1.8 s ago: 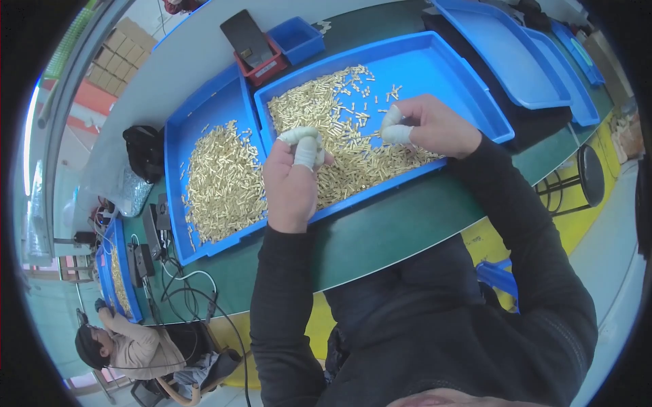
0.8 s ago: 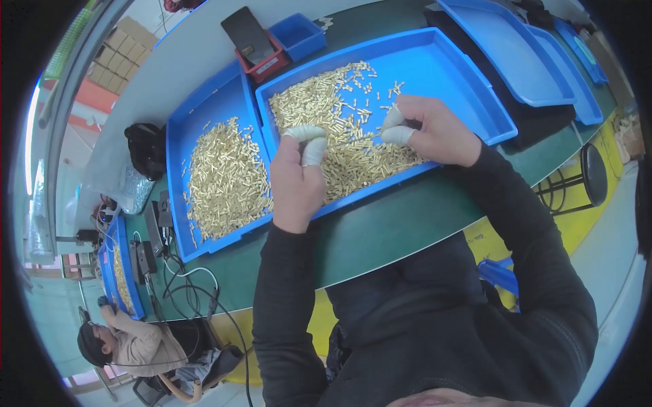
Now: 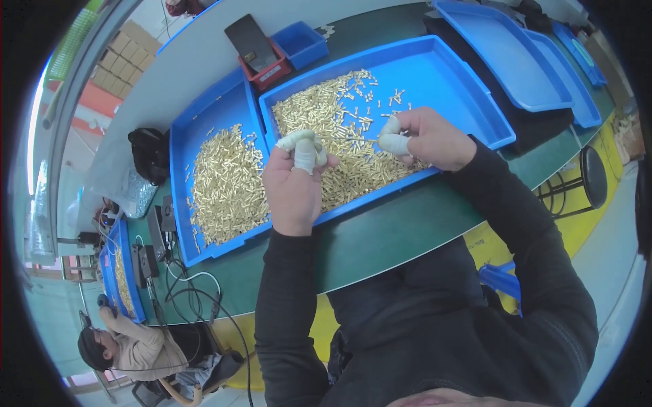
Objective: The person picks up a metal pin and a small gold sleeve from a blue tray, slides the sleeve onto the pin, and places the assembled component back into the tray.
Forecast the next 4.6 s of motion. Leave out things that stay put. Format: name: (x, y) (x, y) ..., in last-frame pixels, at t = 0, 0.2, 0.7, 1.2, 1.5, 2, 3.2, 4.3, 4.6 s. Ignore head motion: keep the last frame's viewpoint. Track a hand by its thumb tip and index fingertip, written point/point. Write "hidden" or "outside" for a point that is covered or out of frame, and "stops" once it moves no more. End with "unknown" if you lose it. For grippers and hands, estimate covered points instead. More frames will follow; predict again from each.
thin metal pin: (367, 140) (358, 140) (354, 145) (349, 148) (354, 145) (357, 145) (366, 143) (365, 145) (364, 149)
left hand: (307, 140)/(313, 131) (322, 139)/(319, 133) (331, 138)/(331, 140) (298, 134)/(305, 132) (303, 136)/(308, 133) (312, 140)/(324, 139) (325, 141)/(332, 139) (315, 144)/(329, 146) (324, 146)/(334, 150)
right hand: (394, 147)/(391, 152) (381, 146)/(389, 150) (366, 147)/(377, 153) (373, 150)/(379, 152) (374, 148)/(380, 150) (378, 148)/(384, 148) (386, 150)/(388, 157) stops

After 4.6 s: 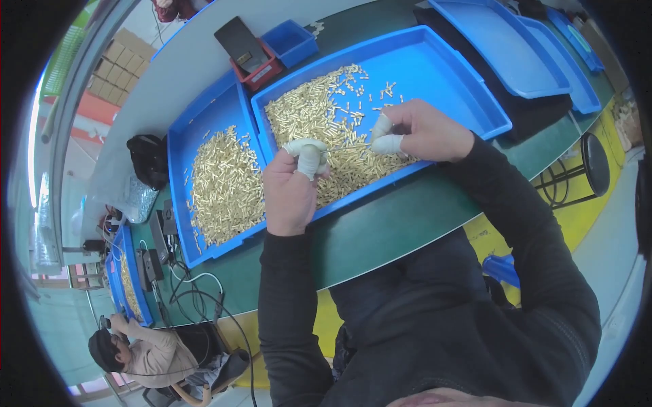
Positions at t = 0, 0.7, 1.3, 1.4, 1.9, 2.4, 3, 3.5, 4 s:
thin metal pin: (354, 144) (371, 143) (369, 141) (371, 139) (371, 127) (368, 132) (362, 134) (356, 137) (351, 143)
left hand: (312, 145)/(324, 147) (343, 157)/(336, 144) (337, 146)/(337, 142) (345, 151)/(342, 146) (336, 153)/(330, 140) (341, 156)/(333, 155) (312, 137)/(322, 140) (316, 136)/(314, 138) (325, 134)/(325, 149)
right hand: (374, 146)/(379, 149) (387, 144)/(391, 144) (386, 138)/(393, 139) (386, 136)/(395, 138) (390, 125)/(398, 128) (384, 134)/(390, 134) (375, 138)/(382, 141) (371, 138)/(381, 140) (364, 145)/(370, 144)

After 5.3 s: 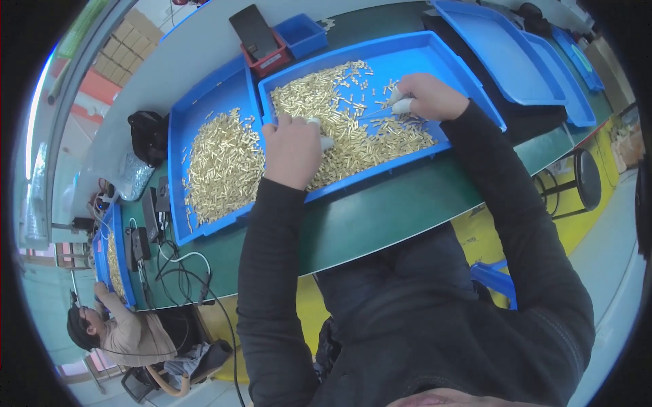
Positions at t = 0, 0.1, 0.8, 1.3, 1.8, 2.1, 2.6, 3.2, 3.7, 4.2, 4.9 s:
thin metal pin: (383, 105) (382, 101) (368, 104) (356, 113) (356, 115) (353, 125) (355, 122) (357, 119) (361, 119) (368, 120) (369, 122)
left hand: (323, 139)/(312, 138) (318, 141)/(317, 145) (336, 145)/(337, 147) (322, 125)/(327, 115) (322, 125)/(325, 116) (330, 131)/(331, 128) (319, 125)/(324, 116) (323, 132)/(326, 122) (332, 128)/(337, 118) (335, 131)/(330, 129) (339, 137)/(336, 134)
right hand: (393, 108)/(400, 113) (393, 103)/(398, 110) (385, 103)/(386, 108) (378, 112)/(378, 115) (377, 112)/(378, 114) (366, 125)/(367, 124) (375, 127)/(375, 128) (382, 117)/(383, 126) (379, 115)/(382, 120) (383, 109)/(399, 117) (382, 118)/(389, 121)

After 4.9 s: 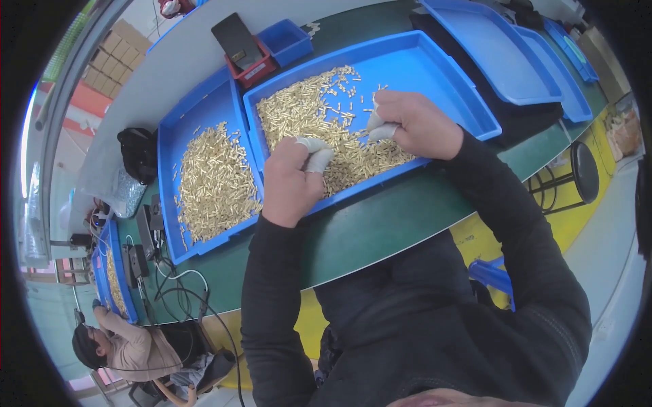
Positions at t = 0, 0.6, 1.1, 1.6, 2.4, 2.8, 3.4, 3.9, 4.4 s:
left hand: (326, 153)/(323, 150) (338, 150)/(337, 142) (322, 148)/(327, 142) (323, 153)/(324, 140) (329, 156)/(327, 149) (340, 156)/(335, 146) (322, 154)/(319, 143) (325, 151)/(320, 142) (331, 157)/(328, 151)
right hand: (370, 130)/(378, 132) (367, 143)/(366, 145) (374, 133)/(376, 137) (371, 130)/(375, 134) (374, 132)/(377, 135) (368, 141)/(369, 143) (369, 137)/(372, 138) (370, 136)/(374, 138) (369, 133)/(374, 133)

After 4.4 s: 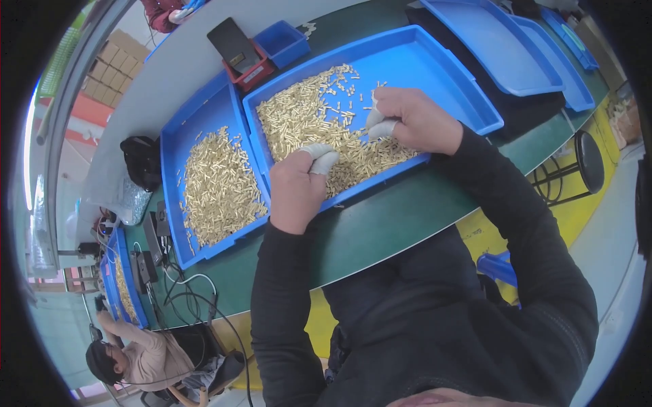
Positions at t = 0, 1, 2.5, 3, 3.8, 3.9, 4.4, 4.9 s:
thin metal pin: (357, 134) (278, 151) (361, 113) (359, 114) (363, 114) (362, 118) (346, 132) (339, 129)
left hand: (332, 157)/(329, 151) (256, 160)/(266, 161) (343, 214)/(338, 221) (327, 228)/(324, 220) (312, 178)/(304, 154) (308, 175)/(313, 168) (309, 149)/(310, 139) (299, 147)/(301, 140)
right hand: (369, 131)/(374, 131) (297, 147)/(295, 153) (373, 114)/(380, 116) (372, 115)/(379, 117) (375, 116)/(383, 118) (375, 119)/(383, 121) (369, 124)/(378, 128) (364, 123)/(370, 127)

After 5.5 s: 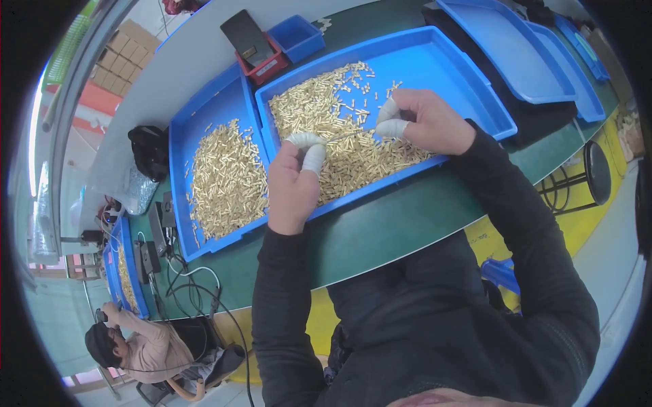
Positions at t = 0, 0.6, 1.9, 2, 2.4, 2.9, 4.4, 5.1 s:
thin metal pin: (356, 133) (351, 139) (342, 136) (342, 135) (345, 136) (346, 140) (344, 133) (349, 136)
left hand: (319, 147)/(322, 142) (326, 150)/(329, 141) (306, 143)/(309, 137) (308, 143)/(308, 137) (313, 143)/(313, 140) (329, 148)/(328, 139) (312, 140)/(307, 135) (302, 138)/(296, 135)
right hand: (377, 130)/(385, 129) (368, 140)/(379, 145) (368, 132)/(379, 136) (369, 132)/(380, 137) (369, 132)/(378, 133) (358, 147)/(370, 149) (373, 141)/(379, 144) (370, 145)/(379, 145)

